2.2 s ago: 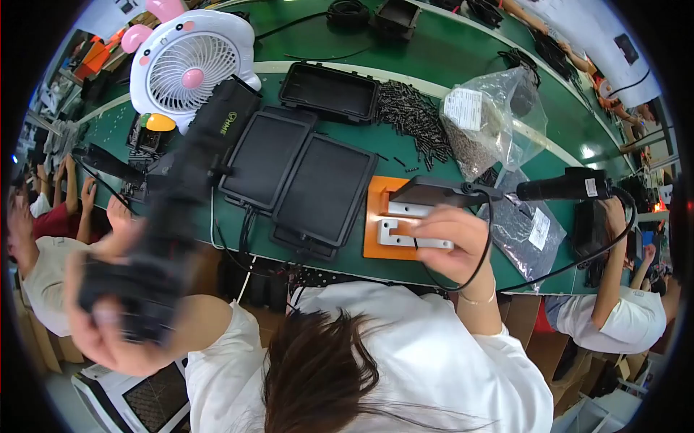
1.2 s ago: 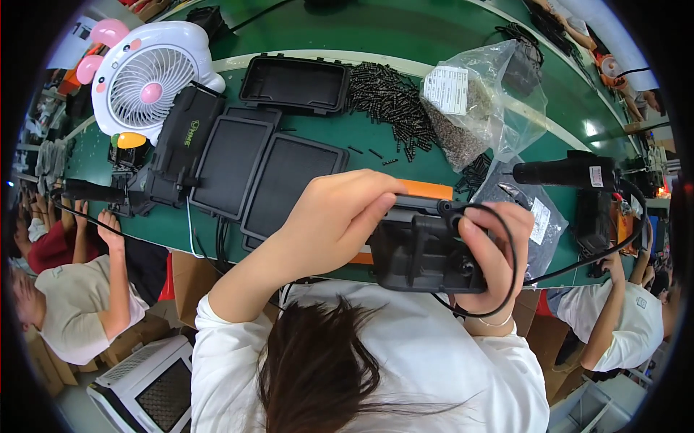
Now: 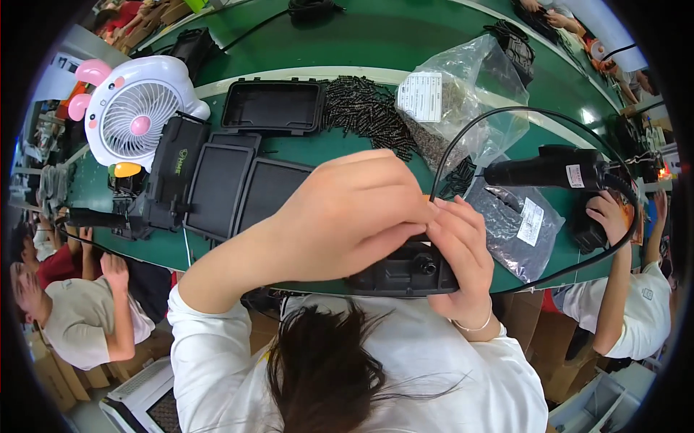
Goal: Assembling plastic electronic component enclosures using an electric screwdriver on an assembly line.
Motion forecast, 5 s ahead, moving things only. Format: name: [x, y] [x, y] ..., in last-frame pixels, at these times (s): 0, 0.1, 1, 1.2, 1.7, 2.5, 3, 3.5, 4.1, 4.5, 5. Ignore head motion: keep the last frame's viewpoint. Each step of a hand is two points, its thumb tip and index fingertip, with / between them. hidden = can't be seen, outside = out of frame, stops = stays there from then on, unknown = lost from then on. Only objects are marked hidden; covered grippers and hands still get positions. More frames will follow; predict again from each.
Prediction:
black electric screwdriver: [544, 172] [544, 172] [604, 256] [609, 237] [583, 198] [582, 222] [590, 201] [612, 184] [622, 230] [571, 216] [542, 190]
black plastic enclosure housing: [403, 271] [404, 271] [404, 246] [411, 247] [421, 253] [426, 256] [429, 249] [434, 238] [405, 231] [419, 237] [330, 305]
black solar panel lid with cable: [418, 236] [418, 237] [410, 209] [412, 210] [414, 216] [418, 216] [418, 212] [424, 197] [400, 195] [396, 198] [475, 227]
left hand: [409, 233]/[426, 225] [406, 233]/[424, 225] [390, 227]/[400, 172] [397, 226]/[398, 177] [410, 232]/[400, 180] [405, 233]/[399, 183] [417, 228]/[402, 184] [418, 219]/[406, 183] [362, 220]/[348, 189] [384, 249]/[387, 230] [322, 281]/[321, 272]

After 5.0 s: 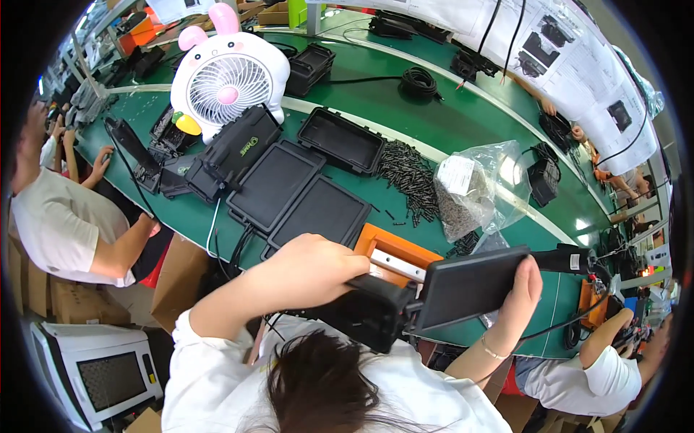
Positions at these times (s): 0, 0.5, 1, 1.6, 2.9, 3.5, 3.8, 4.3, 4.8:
black plastic enclosure housing: [358, 311] [443, 360] [372, 170] [437, 92] stops
black solar panel lid with cable: [470, 287] [430, 290] [379, 140] [404, 62] [404, 62] hidden hidden hidden hidden
black plastic enclosure housing: [239, 149] [239, 149] [239, 149] [239, 149] [229, 167] [426, 297] [418, 303] [413, 295] [414, 291]
black solar panel lid with cable: [322, 216] [322, 216] [322, 216] [322, 216] [322, 216] [421, 251] [419, 256] [406, 268] [394, 264]
left hand: [355, 290]/[356, 282] [429, 330]/[427, 324] [327, 172]/[325, 146] [299, 281]/[291, 280] [159, 158]/[180, 139] [375, 231]/[378, 231] [390, 231]/[399, 226] [403, 217]/[403, 213] [412, 209]/[418, 203]
right hand: [527, 256]/[516, 246] [403, 255]/[378, 228] [411, 154]/[417, 132] [368, 84]/[361, 77] [373, 304]/[379, 263] [442, 294]/[474, 270] [441, 305]/[458, 274] [442, 304]/[445, 273] [436, 306]/[440, 270]

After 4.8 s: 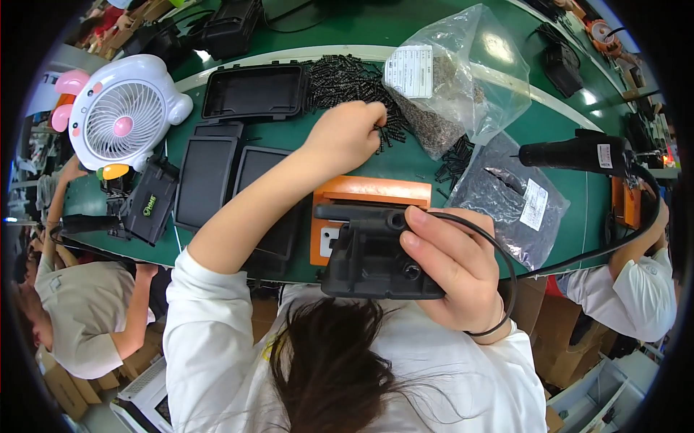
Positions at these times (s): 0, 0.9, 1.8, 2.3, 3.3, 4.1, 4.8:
black electric screwdriver: [575, 154] [575, 154] [586, 128] [636, 159] [624, 140] [621, 108] [628, 234]
black plastic enclosure housing: [380, 263] [392, 268] [391, 253] [397, 252] [409, 256] [410, 251] [384, 238]
black solar panel lid with cable: [363, 214] [380, 213] [403, 206] [408, 207] [409, 211] [401, 208] [382, 195]
left hand: [371, 132]/[375, 122] [380, 243]/[410, 171] [387, 226]/[400, 191] [393, 224]/[398, 189] [404, 227]/[404, 180] [412, 222]/[403, 175] [325, 246]/[305, 215]
right hand: [418, 272]/[401, 236] [417, 266]/[406, 231] [579, 103]/[595, 118] unknown

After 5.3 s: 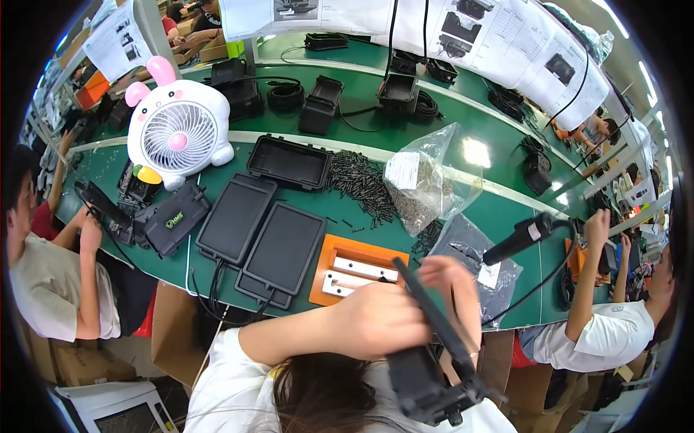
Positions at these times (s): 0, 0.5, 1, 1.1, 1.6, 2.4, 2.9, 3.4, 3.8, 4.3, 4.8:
black electric screwdriver: [520, 238] [520, 238] [520, 238] [518, 235] [505, 257] [488, 259] [535, 247] [469, 210] stops
black plastic enclosure housing: [425, 379] [333, 321] [337, 289] [344, 280] [313, 265] [311, 264] [380, 280] [385, 365] [379, 348] [288, 191] [273, 110]
black solar panel lid with cable: [436, 319] [431, 263] [330, 257] [337, 247] [332, 246] [330, 248] [355, 243] [440, 293] [373, 288] [291, 156] hidden
left hand: [405, 340]/[417, 326] [314, 305]/[314, 295] [307, 277]/[307, 268] [316, 269]/[317, 260] [364, 275]/[366, 268] [363, 275]/[363, 269] [362, 272]/[372, 261] [351, 328]/[359, 318] [333, 299]/[321, 291] [227, 213]/[203, 180] [225, 272]/[216, 275]
right hand: [455, 270]/[442, 262] [455, 226]/[439, 218] [477, 237]/[498, 234] [516, 228]/[548, 237] [533, 270]/[554, 207] [507, 245]/[524, 230] [550, 246]/[565, 246] [437, 232]/[416, 240] [343, 246]/[317, 245] [331, 143]/[342, 121] [319, 84]/[317, 85]

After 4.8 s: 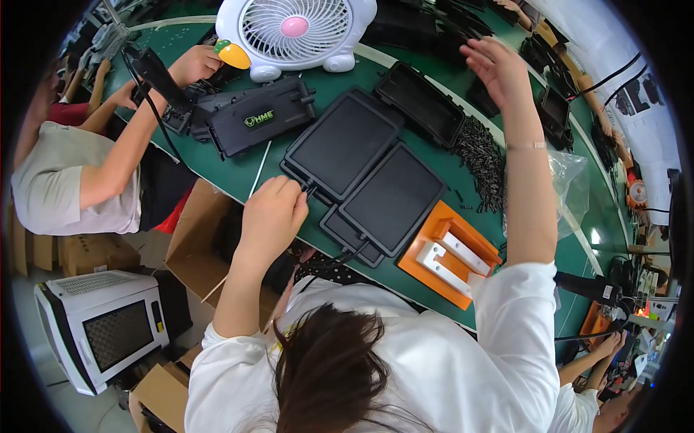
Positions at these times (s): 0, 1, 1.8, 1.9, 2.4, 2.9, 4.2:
black plastic enclosure housing: [260, 117] [273, 110] [471, 306] [474, 311] [496, 306] [482, 297] [492, 304]
black solar panel lid with cable: [342, 143] [485, 247] [491, 246] [491, 246] [518, 247] [508, 265] [516, 273]
left hand: [307, 200]/[295, 200] [262, 147]/[264, 85] [400, 339]/[458, 284] [416, 340]/[466, 292] [483, 233]/[501, 221] [478, 264]/[486, 252] [496, 280]/[516, 265]
right hand: [485, 44]/[477, 42] [503, 271]/[518, 251] [476, 316]/[522, 266] [481, 310]/[518, 269] [509, 318]/[536, 307] [489, 311]/[512, 300] [486, 302]/[506, 291]

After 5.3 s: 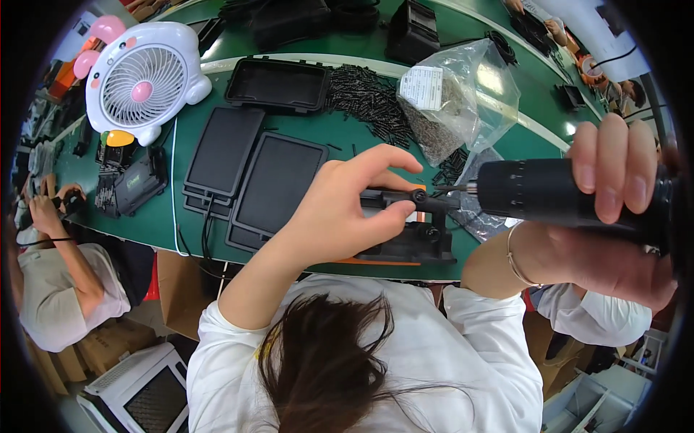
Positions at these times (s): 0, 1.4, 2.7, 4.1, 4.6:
black electric screwdriver: [575, 197] [578, 185] [561, 200] [535, 180] [535, 180]
black plastic enclosure housing: [410, 240] [423, 236] [400, 221] [387, 360] [283, 351]
black solar panel lid with cable: [407, 200] [409, 200] [401, 193] [418, 309] [336, 257]
left hand: [403, 211]/[410, 170] [419, 212]/[411, 184] [362, 240]/[369, 212] [397, 333]/[404, 243] [284, 319]/[270, 282]
right hand: [667, 275]/[663, 164] [652, 301]/[647, 105] [565, 190]/[568, 176] [336, 195]/[299, 208] [320, 169]/[310, 198]

